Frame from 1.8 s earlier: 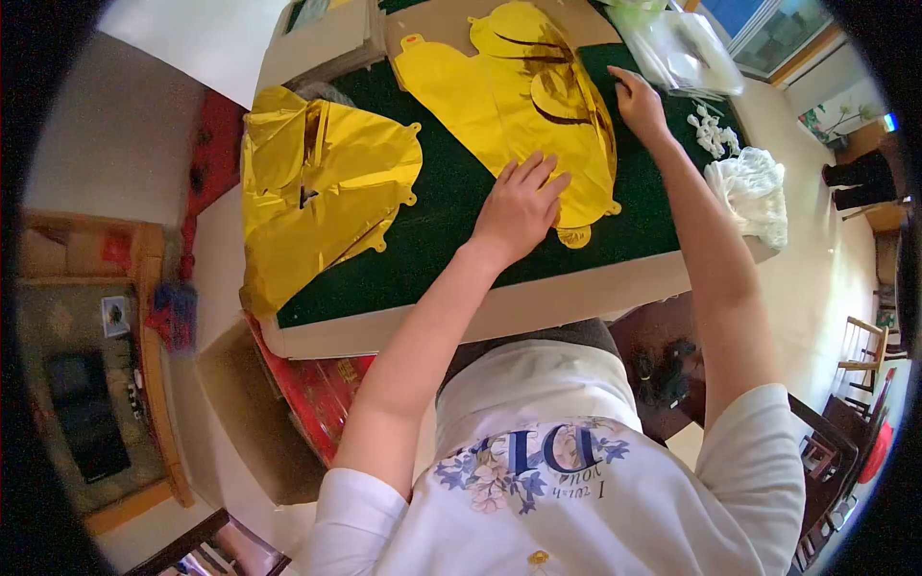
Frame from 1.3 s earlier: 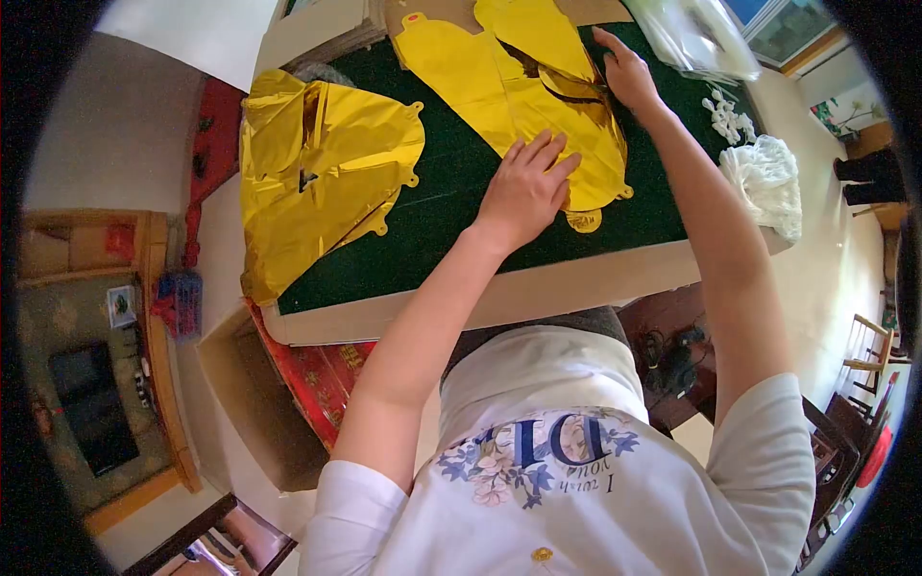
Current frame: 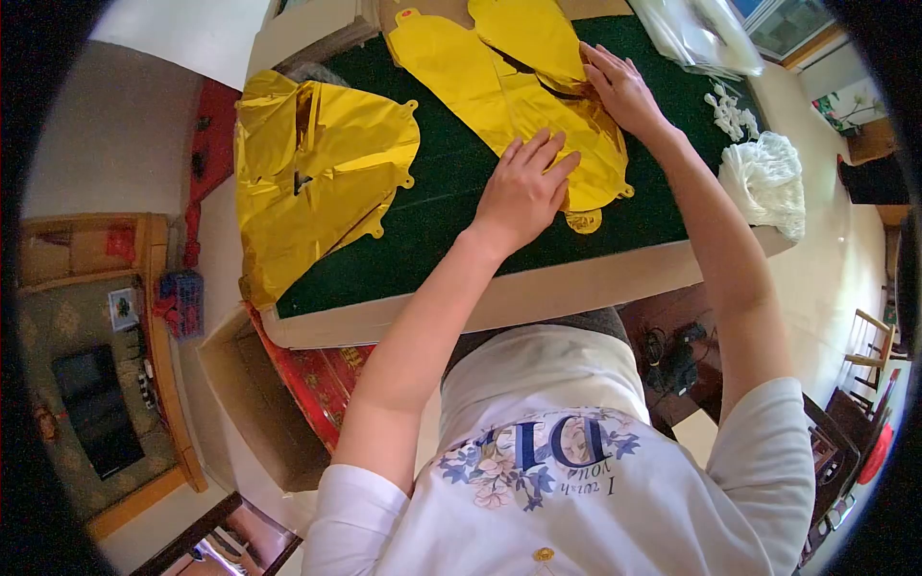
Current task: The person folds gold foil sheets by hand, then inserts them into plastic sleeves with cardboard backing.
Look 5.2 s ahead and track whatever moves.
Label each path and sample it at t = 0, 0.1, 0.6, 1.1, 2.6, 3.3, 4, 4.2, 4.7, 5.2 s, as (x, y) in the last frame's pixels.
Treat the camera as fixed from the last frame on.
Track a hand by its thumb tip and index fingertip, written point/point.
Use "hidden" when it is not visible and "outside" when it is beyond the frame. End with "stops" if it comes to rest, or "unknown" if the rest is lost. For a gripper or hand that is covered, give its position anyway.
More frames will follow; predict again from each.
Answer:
gold foil balloon sheet: (530, 95) (530, 97) (532, 96) (532, 94) (549, 109) (545, 105) (529, 100) (527, 100) (535, 92) (533, 93)
left hand: (563, 182)/(574, 156) (563, 183)/(573, 156) (564, 183)/(574, 156) (581, 55)/(586, 37) (567, 64)/(572, 46) (562, 55)/(574, 42) (428, 32)/(421, 19) (394, 61)/(392, 63) (425, 26)/(399, 22) (483, 34)/(427, 20)
right hand: (587, 68)/(582, 43) (587, 74)/(581, 49) (586, 79)/(579, 53) (586, 80)/(578, 54) (664, 150)/(639, 134) (590, 77)/(580, 58) stops

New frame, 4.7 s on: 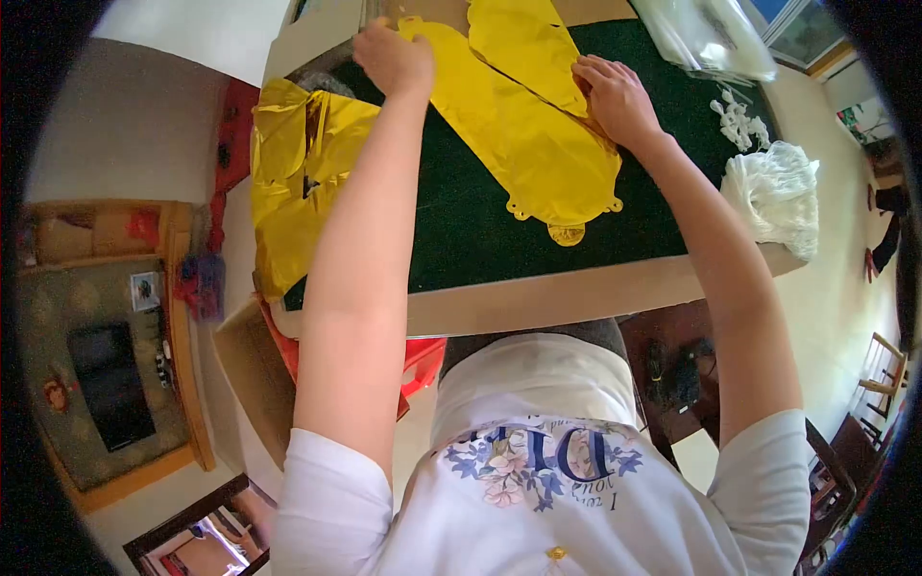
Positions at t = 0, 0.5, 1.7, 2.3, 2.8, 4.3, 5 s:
gold foil balloon sheet: (530, 101) (528, 103) (544, 108) stops
left hand: (422, 38)/(398, 34) (481, 43)/(426, 30) (491, 10)/(498, 14) (494, 87)/(485, 59) (515, 98)/(503, 70) (505, 71)/(499, 49) (502, 62)/(495, 39)
right hand: (587, 80)/(579, 64) (589, 83)/(579, 64) (589, 84)/(578, 64) (591, 80)/(579, 63) (589, 84)/(579, 64) (550, 71)/(542, 52) (549, 76)/(541, 58)

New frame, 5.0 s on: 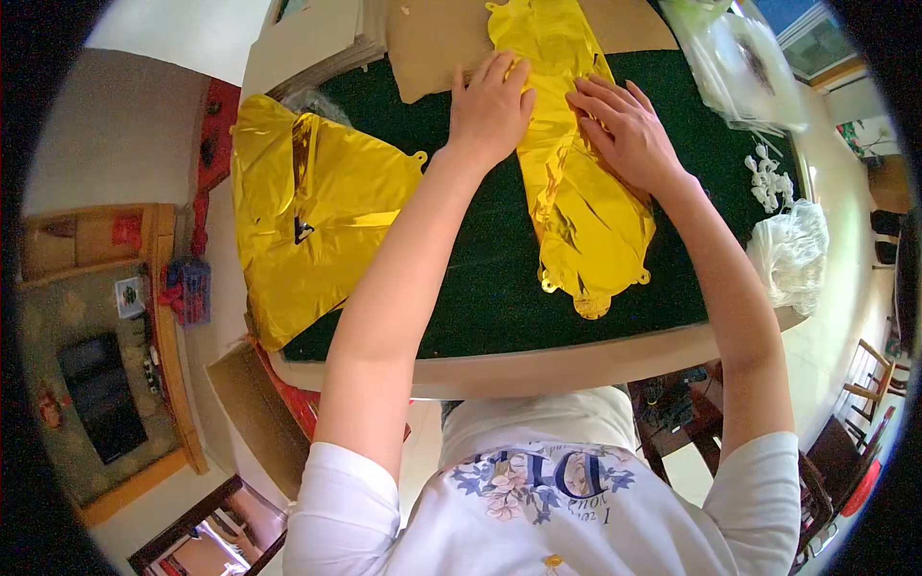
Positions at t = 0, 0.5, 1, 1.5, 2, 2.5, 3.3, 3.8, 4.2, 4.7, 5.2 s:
gold foil balloon sheet: (568, 147) (567, 151) (568, 151) (573, 152) (574, 146) (555, 57) stops
cardboard backing card: (303, 40) (303, 40) (303, 40) (303, 40) (303, 40) (303, 40) (305, 29) (520, 107) (581, 153) (570, 146) (566, 144)
left hand: (529, 93)/(522, 62) (534, 91)/(528, 60) (536, 97)/(532, 66) (523, 230)/(535, 195) (502, 285)/(535, 256) (490, 262)/(504, 220) (310, 57)/(311, 55) (609, 209)/(625, 177) (572, 194)/(568, 149) (558, 182)/(556, 145) (559, 183)/(553, 149)
right hand: (586, 120)/(576, 94) (585, 122)/(573, 90) (585, 123)/(571, 93) (584, 123)/(572, 94) (585, 124)/(569, 93) (653, 92)/(650, 64) (653, 105)/(649, 84) (654, 94)/(623, 83) (640, 143)/(657, 100) (627, 137)/(628, 97) (613, 122)/(604, 87)

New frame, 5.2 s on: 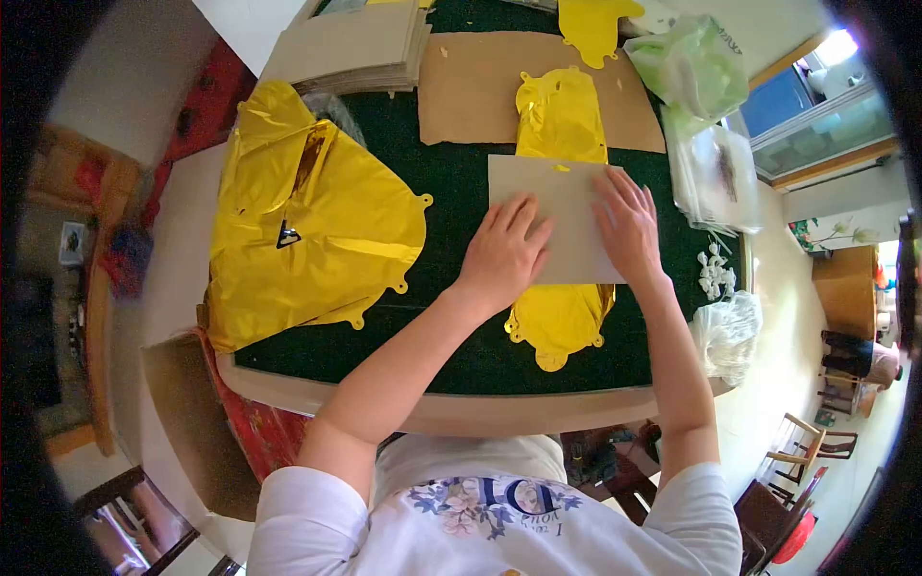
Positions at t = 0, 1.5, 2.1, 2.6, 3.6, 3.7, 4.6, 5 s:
gold foil balloon sheet: (562, 138) (561, 138) (572, 230) (568, 239) (570, 244) (571, 247) (572, 256) (574, 258)
right hand: (599, 209)/(600, 178) (586, 118)/(588, 118) (645, 175)/(627, 149) (601, 197)/(584, 177) (617, 198)/(606, 183) (618, 201)/(607, 187) (607, 229)/(612, 231) (607, 238)/(607, 244)

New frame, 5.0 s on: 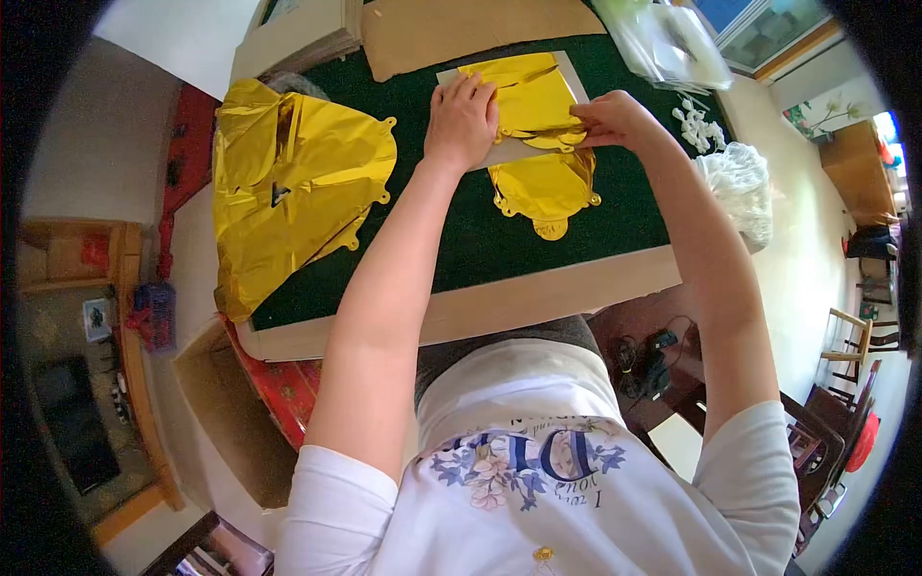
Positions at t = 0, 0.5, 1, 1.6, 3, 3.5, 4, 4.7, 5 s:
gold foil balloon sheet: (539, 130) (541, 128) (543, 125) (544, 122) (540, 108) (517, 98) (517, 98) (530, 116) (539, 130)
cardboard backing card: (519, 111) (519, 109) (519, 109) (520, 107) (510, 110) (515, 115) (540, 181) (581, 55) (582, 48)
left hand: (491, 102)/(488, 85) (492, 103)/(489, 86) (493, 102)/(489, 85) (495, 101)/(488, 82) (532, 172)/(534, 158) (527, 191)/(532, 173) (524, 254)/(532, 239) (542, 190)/(548, 177) (527, 162)/(533, 144)
right hand: (568, 110)/(574, 119) (579, 120)/(583, 140) (572, 110)/(585, 121) (570, 116)/(583, 131) (581, 111)/(585, 115) (590, 116)/(603, 116) (621, 189)/(623, 192) (620, 107)/(623, 113) (585, 107)/(595, 124)

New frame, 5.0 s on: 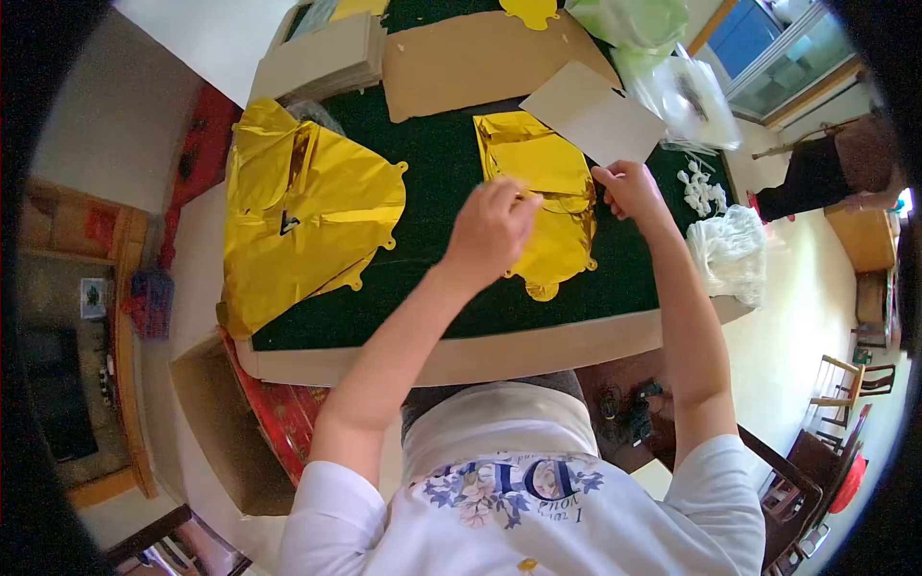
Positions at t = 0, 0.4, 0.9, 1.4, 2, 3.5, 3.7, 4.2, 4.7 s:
left hand: (530, 224)/(537, 207) (528, 194)/(540, 175) (525, 193)/(529, 180) (526, 190)/(531, 175) (535, 205)/(539, 179) (544, 205)/(542, 177) (535, 198)/(535, 183) (547, 154)/(547, 133) (471, 119)/(473, 107)
right hand: (592, 168)/(600, 184) (586, 171)/(590, 187) (590, 177)/(591, 193) (564, 209)/(554, 219) (554, 206)/(540, 215) (587, 194)/(592, 185) (599, 205)/(588, 190) (606, 215)/(586, 195) (604, 214)/(585, 194)

